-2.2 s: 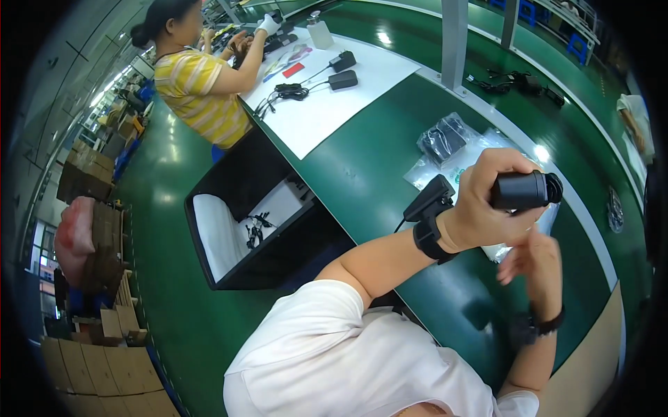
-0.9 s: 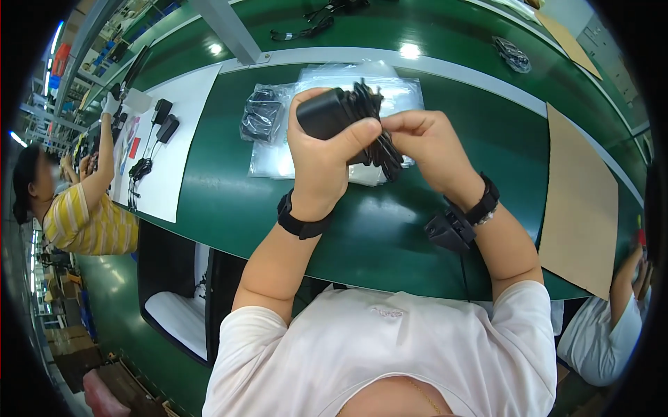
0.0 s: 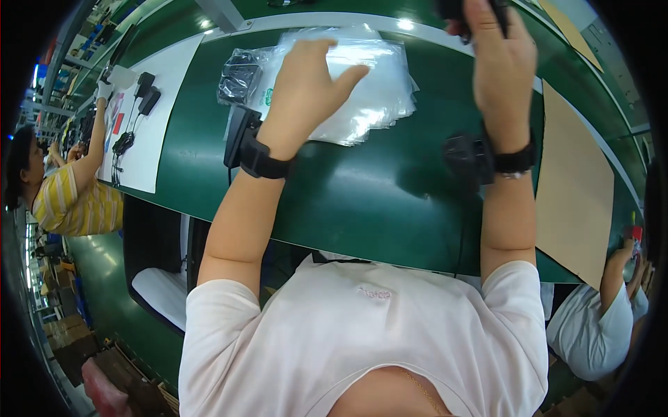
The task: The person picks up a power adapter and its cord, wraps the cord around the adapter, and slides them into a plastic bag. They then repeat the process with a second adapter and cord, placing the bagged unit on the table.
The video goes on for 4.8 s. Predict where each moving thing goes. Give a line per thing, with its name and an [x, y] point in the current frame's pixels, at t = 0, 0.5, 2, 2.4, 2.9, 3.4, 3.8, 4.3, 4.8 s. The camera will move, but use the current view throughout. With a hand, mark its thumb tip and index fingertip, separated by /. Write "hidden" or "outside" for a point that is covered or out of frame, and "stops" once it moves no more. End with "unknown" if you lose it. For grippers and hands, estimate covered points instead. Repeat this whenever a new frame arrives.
black power adapter with cord: [470, 13] [510, 13] [479, 4] [403, 24] [435, 52] [383, 112] [446, 85] [417, 91] [415, 93]
clear plastic bag: hidden [336, 107] [284, 102] [362, 102] [402, 110] [382, 84] [379, 46] [395, 79] [390, 64]
left hand: [369, 73]/[333, 44] [334, 95]/[317, 97] [285, 88]/[275, 101] [374, 90]/[336, 79] [392, 88]/[378, 87] [385, 52]/[378, 59] [359, 47]/[347, 51] [400, 47]/[396, 59] [402, 56]/[399, 64]
right hand: outside outside outside [438, 31]/[412, 38] [445, 71]/[444, 57] [403, 127]/[394, 93] [451, 111]/[455, 72] [436, 119]/[437, 81] [427, 118]/[430, 77]

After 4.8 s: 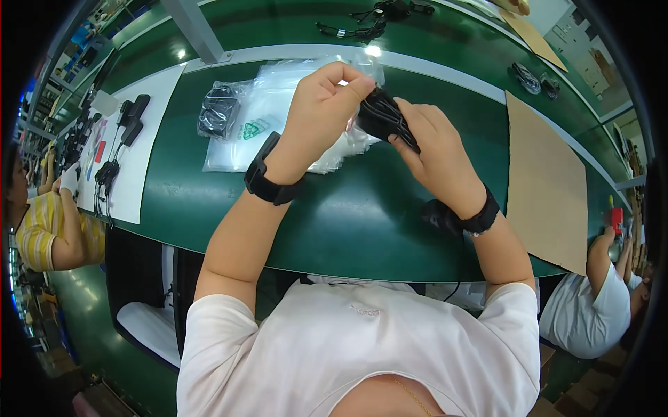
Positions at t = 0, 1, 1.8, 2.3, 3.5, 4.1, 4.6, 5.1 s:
black power adapter with cord: [384, 117] [375, 118] [401, 87] [375, 124] [375, 49] [342, 78] [318, 87] [282, 78]
clear plastic bag: [361, 92] [360, 92] [370, 67] [341, 63] [380, 57] [359, 82] [338, 92] [305, 75]
left hand: [371, 83]/[369, 91] [359, 71]/[358, 78] [369, 84]/[364, 80] [371, 88]/[364, 83] [365, 80]/[351, 99] [326, 68]/[333, 56] [338, 95]/[343, 80] [293, 73]/[302, 59]
right hand: [397, 139]/[397, 101] [401, 135]/[393, 101] [396, 111]/[409, 79] [380, 122]/[374, 102] [384, 67]/[383, 52] [349, 99]/[355, 64] [339, 115]/[341, 77] [375, 104]/[364, 73]

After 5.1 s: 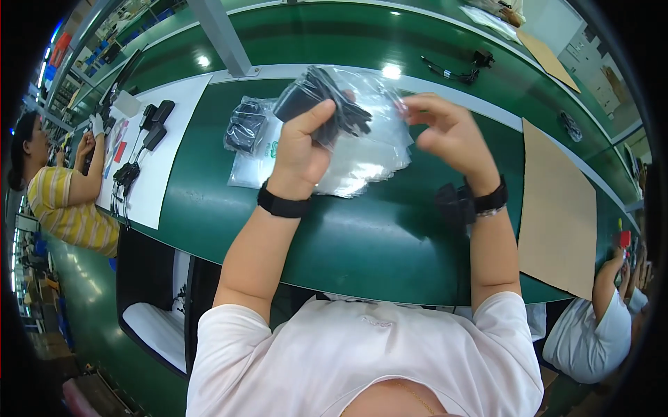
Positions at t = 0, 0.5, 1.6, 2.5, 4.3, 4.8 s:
black power adapter with cord: [318, 104] [326, 107] [376, 137] [359, 132] [453, 56] [453, 56]
clear plastic bag: [342, 104] [367, 89] [386, 113] [359, 130] [453, 56] [453, 56]
black power adapter with cord: [470, 67] [470, 67] [470, 67] [470, 67] [434, 96] [322, 83]
left hand: [330, 101]/[339, 87] [339, 111]/[345, 85] [359, 117]/[350, 120] [315, 101]/[315, 93] [352, 272]/[351, 231] [311, 96]/[308, 63]
right hand: [409, 139]/[398, 106] [469, 94]/[440, 67] [395, 93]/[379, 109] [371, 104]/[356, 97] [506, 22]/outside [512, 91]/[466, 50]

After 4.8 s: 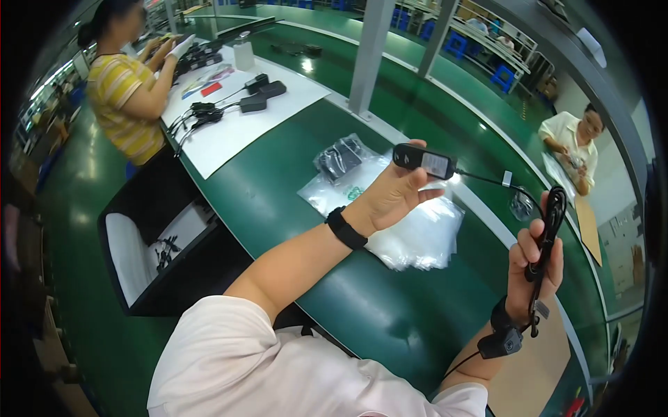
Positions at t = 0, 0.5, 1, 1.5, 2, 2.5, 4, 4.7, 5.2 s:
black power adapter with cord: [428, 163] [420, 200] [421, 199] [409, 197] [403, 213] [420, 207] [562, 190] [539, 175] [460, 189]
clear plastic bag: hidden hidden hidden hidden hidden hidden [390, 212] [371, 189] [424, 236]
left hand: [419, 169]/[427, 140] [446, 210]/[431, 177] [442, 208]/[427, 176] [440, 216]/[424, 186] [435, 207]/[411, 171] [445, 211]/[420, 178] [392, 204]/[381, 201] [387, 185]/[368, 188] [432, 235]/[416, 221]
right hand: [560, 242]/[544, 198] [451, 210]/[458, 189] [454, 209]/[454, 190] [433, 220]/[433, 207] [444, 210]/[427, 214] [443, 213]/[430, 215] [567, 208]/[554, 199] [547, 200]/[533, 195] [477, 194]/[456, 191]

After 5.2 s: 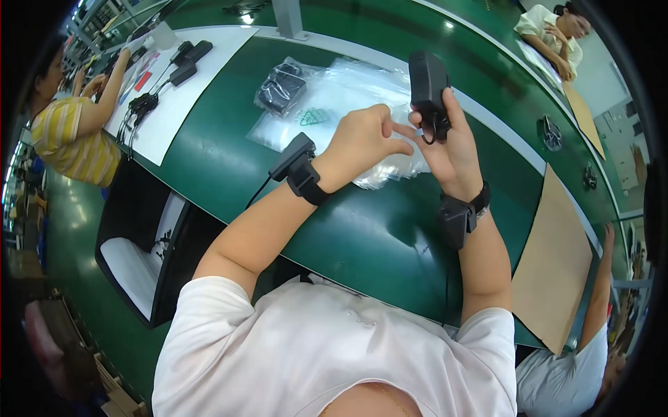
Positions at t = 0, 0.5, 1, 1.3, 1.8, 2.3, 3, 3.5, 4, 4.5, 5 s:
black power adapter with cord: [429, 89] [388, 112] [381, 92] [420, 60] [422, 46] [407, 54] [364, 74] [345, 86] [342, 74] [352, 81] [366, 85]
clear plastic bag: [395, 151] [354, 113] [378, 71] [424, 48] [424, 53] [418, 69] [377, 79] [369, 95] [383, 67] [383, 61] [405, 59]
left hand: [405, 148]/[381, 135] [358, 87]/[351, 96] [394, 115]/[388, 112] [423, 129]/[420, 120] [427, 108]/[412, 90] [385, 74]/[374, 109] [376, 81]/[371, 63] [371, 95]/[375, 82] [352, 78]/[359, 68] [384, 98]/[379, 75] [391, 103]/[387, 74]
right hand: [448, 91]/[421, 92] [391, 132]/[407, 94] [387, 116]/[388, 103] [407, 84]/[417, 67] [423, 75]/[428, 70] [420, 76]/[428, 56] [378, 104]/[386, 80] [374, 127]/[387, 74] [440, 78]/[465, 50] [413, 87]/[396, 77] [426, 83]/[412, 82]

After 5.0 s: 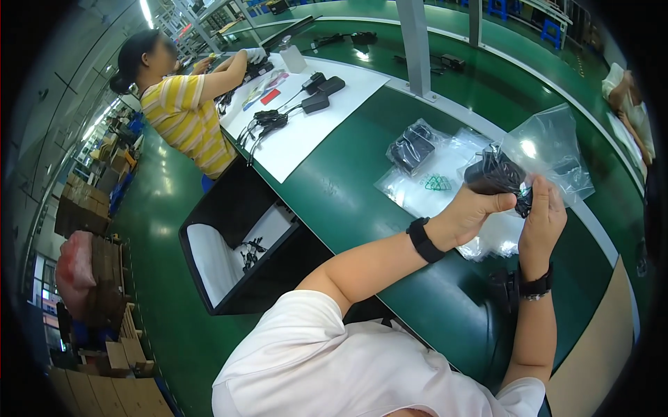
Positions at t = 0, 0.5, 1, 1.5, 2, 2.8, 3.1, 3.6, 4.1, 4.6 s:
black power adapter with cord: [499, 179] [503, 186] [497, 179] [498, 186] [582, 148] [600, 176] stops
clear plastic bag: [532, 162] [515, 168] [502, 170] [501, 181] [582, 148] [600, 176] stops
black power adapter with cord: [447, 64] [447, 64] [447, 64] [447, 64] [447, 64] [447, 64] [425, 58] [489, 94] [499, 168] [496, 169]
left hand: [513, 197]/[511, 165] [500, 174]/[497, 169] [482, 158]/[480, 152] [479, 150]/[474, 156] [446, 134]/[443, 134] [444, 157]/[438, 155] [439, 152]/[432, 154] [458, 128]/[485, 160] [500, 166]/[492, 132] [506, 169]/[497, 144]
right hand: [541, 180]/[529, 175] [520, 183]/[510, 175] [513, 180]/[501, 173] [505, 182]/[501, 156] [579, 155]/[582, 147] [449, 82]/[453, 58] [458, 68]/[460, 65] [553, 19]/[540, 25] [559, 186]/[551, 164] [526, 183]/[532, 160]

